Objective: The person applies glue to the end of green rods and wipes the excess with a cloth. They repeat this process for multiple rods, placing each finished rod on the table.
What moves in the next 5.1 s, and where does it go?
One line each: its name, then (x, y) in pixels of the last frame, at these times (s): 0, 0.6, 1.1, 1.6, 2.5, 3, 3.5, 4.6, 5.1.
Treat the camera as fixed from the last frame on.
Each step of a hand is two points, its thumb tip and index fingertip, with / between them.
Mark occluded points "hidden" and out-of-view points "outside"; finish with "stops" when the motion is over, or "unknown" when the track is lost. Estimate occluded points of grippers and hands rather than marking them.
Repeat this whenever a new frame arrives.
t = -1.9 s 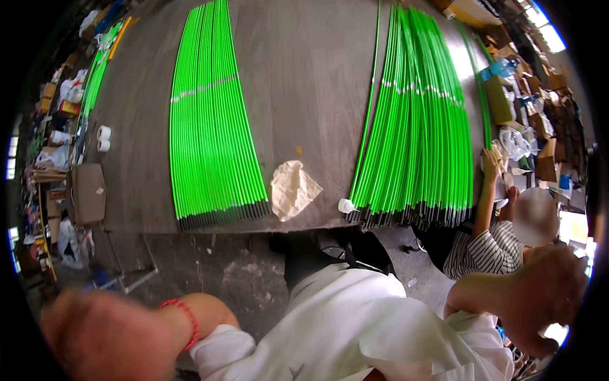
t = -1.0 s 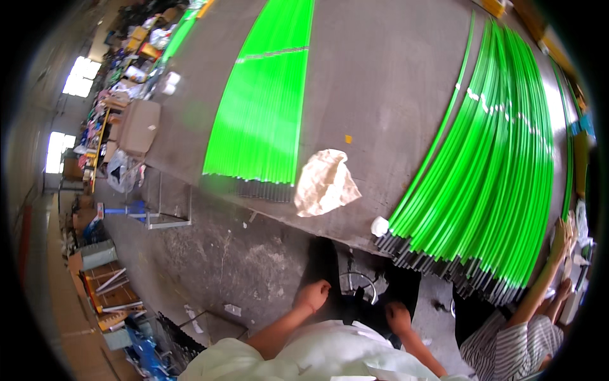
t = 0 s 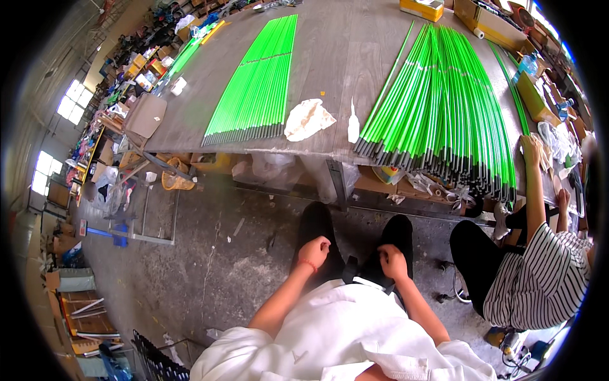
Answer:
white glue bottle with long nozzle: (353, 127) (353, 127) (372, 119) (419, 152) (430, 157) (412, 108) (441, 150) (460, 180) (451, 177)
green rod with metal sleeve: hidden hidden hidden (408, 59) (350, 114) (378, 157) (369, 134) (392, 144) (391, 147)
left hand: (327, 245)/(328, 245) (318, 239)/(321, 235) (332, 138)/(333, 135) (373, 115)/(362, 114) (351, 130)/(367, 134) (360, 186)/(367, 179) (357, 166)/(361, 145) (379, 184)/(371, 177) (376, 189)/(367, 183)
right hand: (385, 253)/(383, 249) (349, 136)/(366, 104) (359, 130)/(373, 120) (401, 168)/(410, 151) (432, 162)/(424, 159) (415, 110)/(396, 114) (443, 158)/(439, 150) (457, 204)/(478, 190) (449, 197)/(470, 194)

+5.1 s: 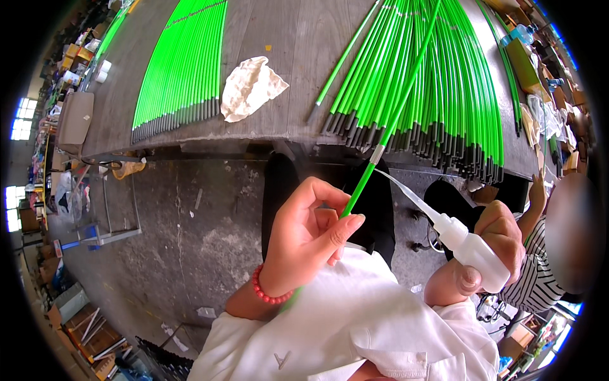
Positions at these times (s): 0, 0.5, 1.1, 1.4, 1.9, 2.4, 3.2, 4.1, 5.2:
white glue bottle with long nozzle: (468, 248) (465, 249) (465, 251) (464, 252) (466, 255) (408, 103) (306, 77) stops
green rod with metal sleeve: (377, 154) (377, 155) (373, 160) (374, 160) (371, 162) (253, 132) (250, 149) (312, 181) (199, 156)
left hand: (356, 221)/(343, 210) (354, 222)/(343, 209) (346, 217)/(350, 213) (343, 212)/(355, 218) (342, 218)/(349, 216) (250, 186)/(264, 183) (230, 204)/(255, 211) (296, 225)/(300, 227) (205, 207)/(204, 200)
right hand: (461, 289)/(478, 241) (458, 285)/(477, 245) (455, 298)/(474, 246) (454, 302)/(472, 246) (454, 295)/(476, 244) (408, 107)/(409, 92) (327, 99)/(314, 94) (303, 187)/(291, 194) (251, 111)/(259, 109)

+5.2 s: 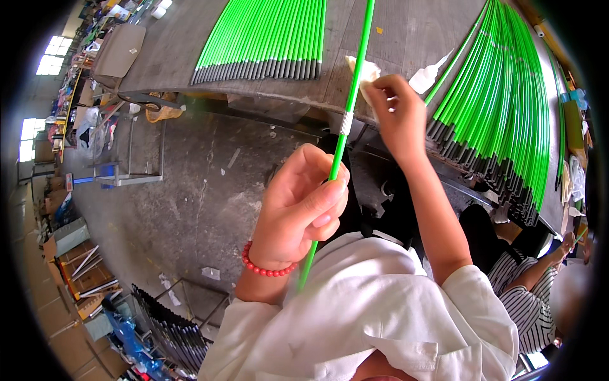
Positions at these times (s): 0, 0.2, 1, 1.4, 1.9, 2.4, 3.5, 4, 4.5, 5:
cream wiping cloth: (366, 78) (375, 121) (417, 150) (414, 149) (406, 143) (408, 189) (416, 202) (432, 215) (427, 197) (426, 204)
green rod with metal sleeve: (346, 123) (370, 132) (449, 174) (451, 175) (445, 165) (426, 160) (444, 188) (454, 196) (441, 189) (434, 181)
left hand: (341, 185)/(335, 176) (363, 190)/(353, 181) (427, 224)/(410, 214) (423, 223)/(413, 222) (414, 204)/(419, 219) (388, 207)/(395, 228) (413, 235)/(408, 229) (413, 241)/(408, 246) (399, 242)/(403, 254) (397, 243)/(394, 241)
right hand: (371, 90)/(377, 91) (414, 125)/(412, 125) (459, 193)/(459, 187) (459, 191)/(459, 188) (450, 180)/(453, 179) (443, 167)/(436, 150) (444, 223)/(432, 205) (454, 223)/(446, 208) (455, 185)/(446, 166) (454, 194)/(443, 174)

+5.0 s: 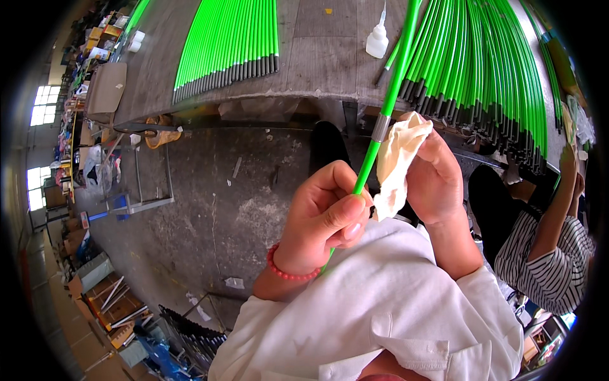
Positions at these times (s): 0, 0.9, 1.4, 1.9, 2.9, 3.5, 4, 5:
cream wiping cloth: (398, 162) (382, 173) (421, 133) (385, 148) (370, 185) (384, 171) (359, 197) (308, 75)
green rod with metal sleeve: (381, 128) (328, 87) (376, 103) (417, 118) (427, 127) (424, 121) (417, 124) outside
left hand: (352, 201)/(355, 202) (358, 185)/(338, 161) (364, 179)/(357, 164) (395, 188)/(388, 157) (386, 202)/(392, 165) (374, 198)/(383, 191) (346, 208)/(345, 184) (223, 110)/(225, 99)
right hand: (421, 141)/(402, 123) (445, 148)/(384, 135) (439, 125)/(435, 120) (432, 131)/(437, 131) (414, 179)/(434, 160) (431, 142)/(435, 142) (400, 193)/(410, 171) (317, 66)/(314, 37)

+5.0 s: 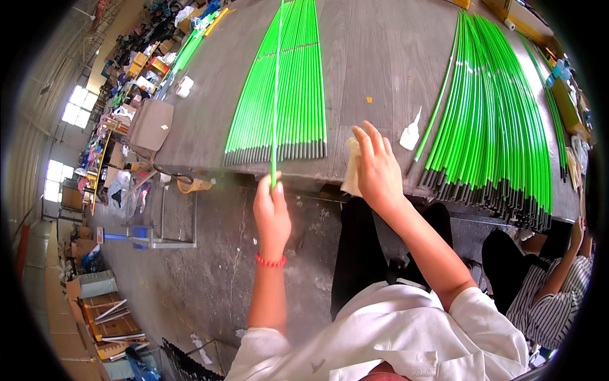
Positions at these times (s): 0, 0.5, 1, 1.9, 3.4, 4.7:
green rod with metal sleeve: (279, 50) (296, 46) hidden hidden hidden hidden
green rod with metal sleeve: hidden hidden hidden (428, 80) (468, 161) (364, 195)
left hand: (279, 186)/(280, 176) (288, 135)/(282, 123) (284, 150)/(282, 143) (475, 186)/(457, 129) (389, 277)/(401, 262) (350, 225)/(355, 202)
right hand: (362, 159)/(362, 133) (366, 170)/(365, 159) (499, 167)/(510, 169) (399, 266)/(405, 264) (474, 151)/(465, 163) (411, 143)/(419, 131)

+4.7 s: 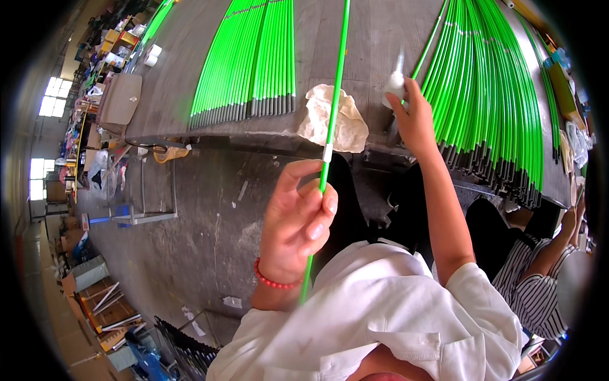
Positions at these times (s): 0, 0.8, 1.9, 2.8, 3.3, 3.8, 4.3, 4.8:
white glue bottle with long nozzle: (395, 86) (500, 213) (494, 240) (493, 241) (492, 243) (469, 134) (387, 84) (363, 96)
green rod with metal sleeve: (327, 153) (396, 155) (414, 160) (412, 161) (409, 163) (347, 140) (327, 143) (381, 174)
left hand: (311, 189)/(318, 161) (381, 210)/(380, 169) (400, 219)/(389, 209) (390, 212)/(394, 213) (387, 210)/(389, 218) (338, 191)/(347, 184) (311, 200)/(322, 200) (346, 223)/(366, 230)
right hand: (389, 97)/(397, 85) (495, 236)/(511, 199) (484, 273)/(501, 235) (475, 275)/(499, 237) (476, 277)/(498, 241) (477, 137)/(469, 118) (380, 91)/(392, 77) (410, 163)/(373, 155)

